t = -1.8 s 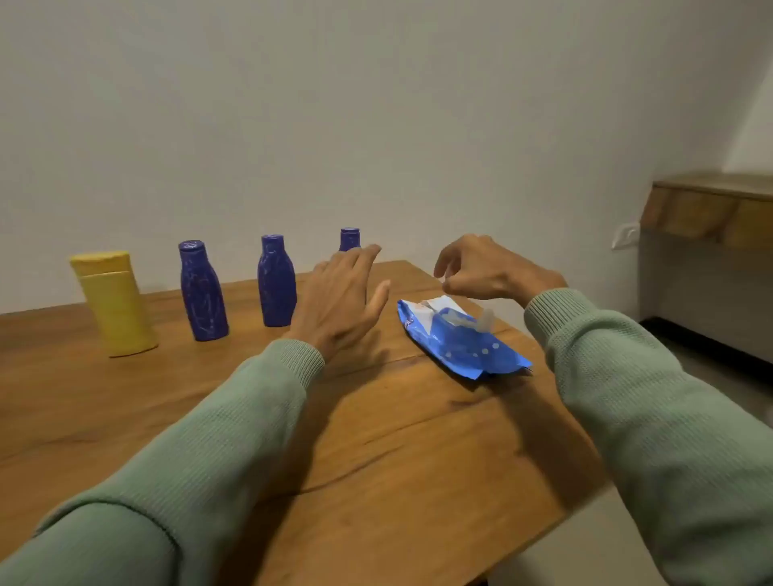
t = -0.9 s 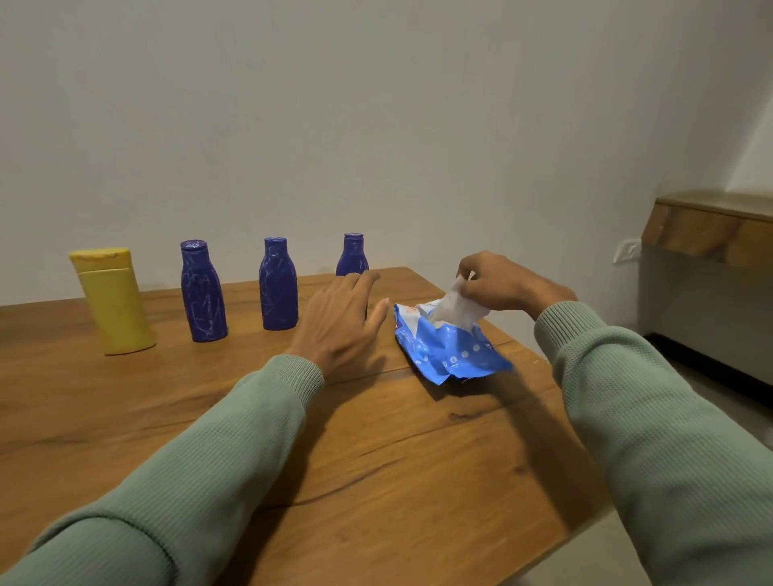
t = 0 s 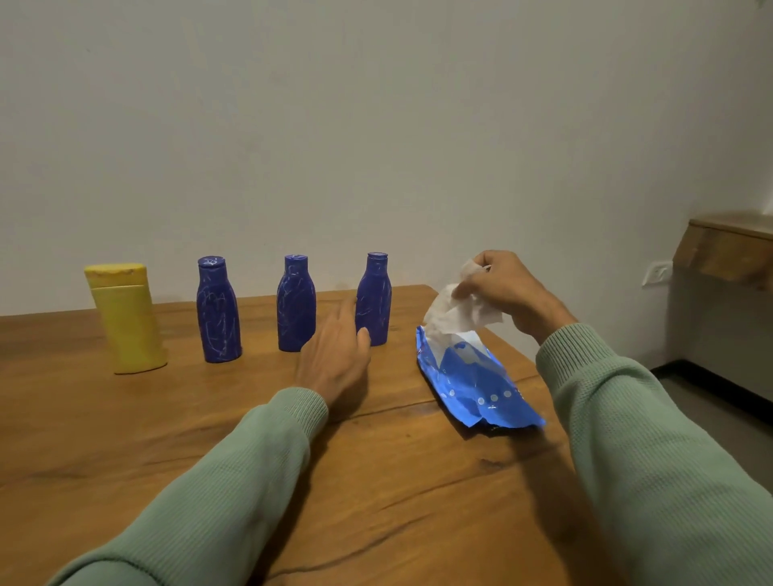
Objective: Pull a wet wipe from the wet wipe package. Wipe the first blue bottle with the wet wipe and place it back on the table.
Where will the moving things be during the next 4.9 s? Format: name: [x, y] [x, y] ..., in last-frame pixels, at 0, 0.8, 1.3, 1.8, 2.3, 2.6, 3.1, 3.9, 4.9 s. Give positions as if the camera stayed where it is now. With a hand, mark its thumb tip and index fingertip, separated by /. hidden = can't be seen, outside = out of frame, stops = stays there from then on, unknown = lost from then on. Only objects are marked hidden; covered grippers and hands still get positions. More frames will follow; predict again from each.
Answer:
white wet wipe: [459, 309] [424, 311] [422, 336] [432, 330] [369, 344] [318, 373] [243, 424] [105, 527] [107, 506]
blue bottle: [374, 300] [374, 300] [373, 292] [367, 293] [262, 353] [136, 406] outside hidden hidden
blue wet wipe package: [473, 382] [489, 408] stops
left hand: [364, 322]/[357, 293] [367, 325]/[344, 285] [377, 327]/[360, 295] [383, 324]/[371, 308] [304, 354]/[304, 338] [240, 386]/[247, 355] [91, 407]/[190, 394] [36, 436]/[146, 396] [52, 440]/[191, 424]
right hand: [456, 292]/[462, 280] [431, 296]/[437, 287] [433, 318]/[440, 309] [433, 306]/[441, 301] [365, 329]/[377, 319] [315, 351]/[323, 342] [241, 392]/[244, 382] [46, 530]/[50, 475] [61, 522]/[43, 462]

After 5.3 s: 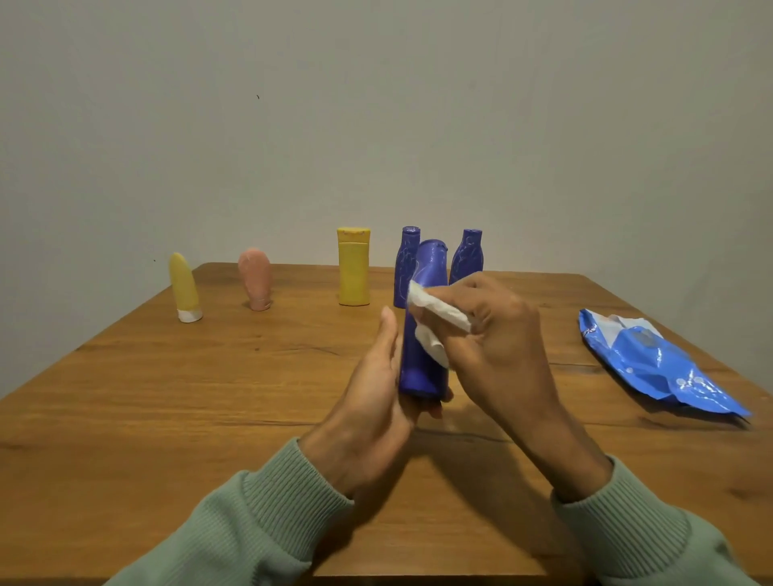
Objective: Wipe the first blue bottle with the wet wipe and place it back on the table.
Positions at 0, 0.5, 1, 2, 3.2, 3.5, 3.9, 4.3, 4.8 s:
white wet wipe: [434, 320] [415, 355] [441, 337] [445, 345] [460, 321] [482, 302] [476, 315] [473, 319] [508, 283]
blue bottle: [425, 320] [417, 312] [412, 312] [413, 309] [449, 339] [453, 342] [440, 330] [432, 321] [463, 346]
left hand: [391, 306]/[452, 315] [380, 299]/[440, 327] [370, 295]/[439, 312] [379, 294]/[452, 310] [432, 327]/[472, 370] [432, 326]/[471, 374] [402, 305]/[474, 330] [393, 299]/[477, 323] [424, 309]/[503, 361]
right hand: [417, 311]/[411, 291] [407, 352]/[391, 315] [425, 324]/[416, 301] [421, 323]/[419, 315] [453, 302]/[437, 278] [477, 284]/[471, 260] [467, 302]/[456, 276] [455, 302]/[451, 286] [491, 257]/[496, 246]

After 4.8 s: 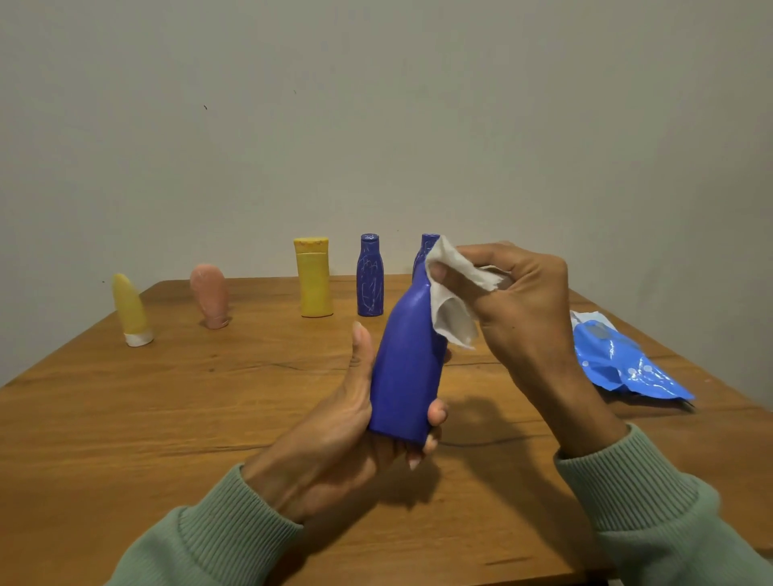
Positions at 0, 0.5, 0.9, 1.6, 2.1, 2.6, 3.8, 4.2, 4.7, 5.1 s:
white wet wipe: [453, 288] [439, 318] [443, 305] [415, 329] [407, 345] [399, 349] [395, 368] [386, 364] [396, 366] [399, 365]
blue bottle: [411, 354] [396, 341] [399, 343] [381, 331] [382, 333] [384, 334] [373, 328] [369, 325] [363, 322] [369, 315]
left hand: [367, 320]/[454, 366] [350, 318]/[442, 350] [355, 314]/[446, 353] [344, 311]/[423, 332] [353, 315]/[420, 330] [353, 318]/[417, 345] [332, 312]/[403, 331] [328, 310]/[399, 335] [309, 306]/[388, 315] [315, 308]/[371, 310]
right hand: [434, 263]/[439, 251] [412, 295]/[414, 284] [420, 281]/[422, 269] [390, 313]/[393, 304] [384, 338]/[382, 322] [380, 340]/[378, 318] [369, 341]/[367, 323] [370, 362]/[358, 334] [366, 347]/[364, 328] [377, 349]/[372, 321]

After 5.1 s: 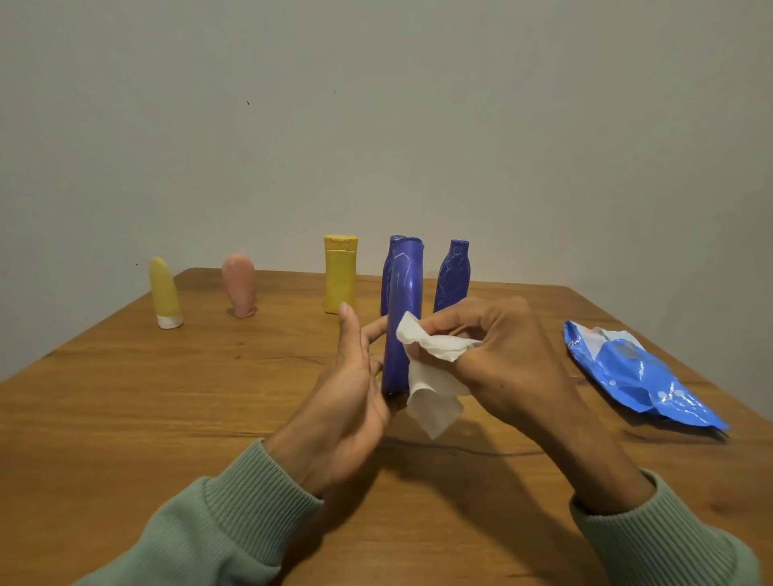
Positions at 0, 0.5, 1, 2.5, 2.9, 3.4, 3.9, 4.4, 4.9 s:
white wet wipe: [432, 369] [457, 360] [449, 375] [453, 331] [455, 333] [456, 342] [458, 344] [476, 313] [458, 329]
blue bottle: [402, 317] [397, 314] [393, 317] [435, 356] [429, 348] [419, 338] [420, 336] [441, 361] [441, 366]
left hand: [351, 305]/[403, 312] [358, 307]/[402, 306] [347, 298]/[406, 304] [404, 335]/[457, 376] [395, 326]/[455, 359] [383, 314]/[455, 341] [380, 313]/[464, 335] [413, 333]/[471, 385] [429, 339]/[458, 388]
right hand: [411, 350]/[409, 323] [426, 334]/[431, 320] [419, 351]/[417, 338] [454, 316]/[448, 275] [448, 309]/[447, 278] [446, 318]/[439, 298] [464, 334]/[445, 306] [492, 304]/[471, 258] [470, 322]/[439, 291]

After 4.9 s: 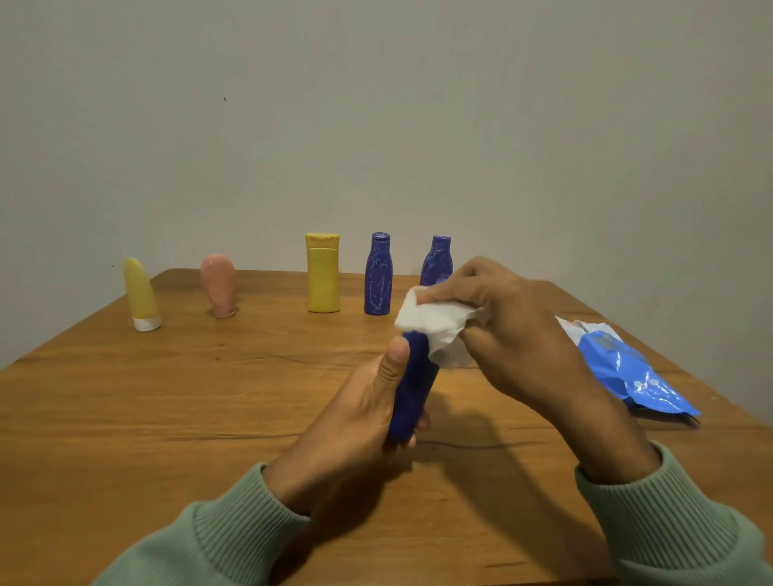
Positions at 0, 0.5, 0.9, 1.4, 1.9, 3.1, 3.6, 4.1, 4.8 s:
white wet wipe: [435, 324] [433, 333] [453, 320] [470, 297] [421, 373] [391, 394] [380, 394] [446, 326] [370, 368]
blue bottle: [418, 361] [412, 350] [407, 342] [414, 348] [399, 337] [388, 335] [373, 322] [366, 338] [340, 340]
left hand: [404, 334]/[436, 382] [389, 329]/[441, 373] [367, 310]/[455, 359] [371, 306]/[463, 364] [355, 307]/[444, 342] [340, 300]/[423, 334] [357, 301]/[410, 334] [374, 311]/[392, 324] [368, 313]/[386, 325]
right hand: [446, 317]/[415, 286] [455, 328]/[408, 295] [452, 308]/[439, 280] [462, 279]/[459, 256] [442, 366]/[392, 352] [403, 382]/[357, 363] [396, 382]/[348, 366] [467, 327]/[427, 289] [381, 361]/[354, 331]

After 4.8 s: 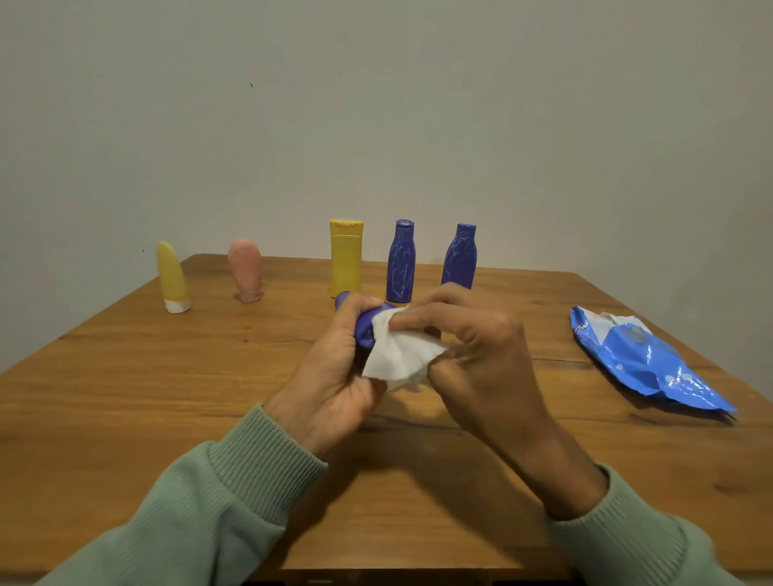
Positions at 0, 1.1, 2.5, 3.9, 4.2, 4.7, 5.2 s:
white wet wipe: [401, 352] [409, 354] [426, 355] [403, 356] [420, 345] [405, 345] [494, 311]
blue bottle: [368, 324] [374, 331] [376, 324] [374, 321] [374, 323] [372, 320] [385, 302]
left hand: [397, 298]/[414, 310] [394, 306]/[412, 313] [384, 300]/[399, 310] [398, 315]/[414, 322] [393, 312]/[409, 319] [399, 317]/[420, 322] [419, 313]/[413, 295]
right hand: [412, 345]/[385, 315] [440, 337]/[408, 309] [436, 339]/[406, 315] [412, 344]/[390, 320] [429, 337]/[401, 315] [410, 353]/[394, 320] [482, 301]/[474, 270]

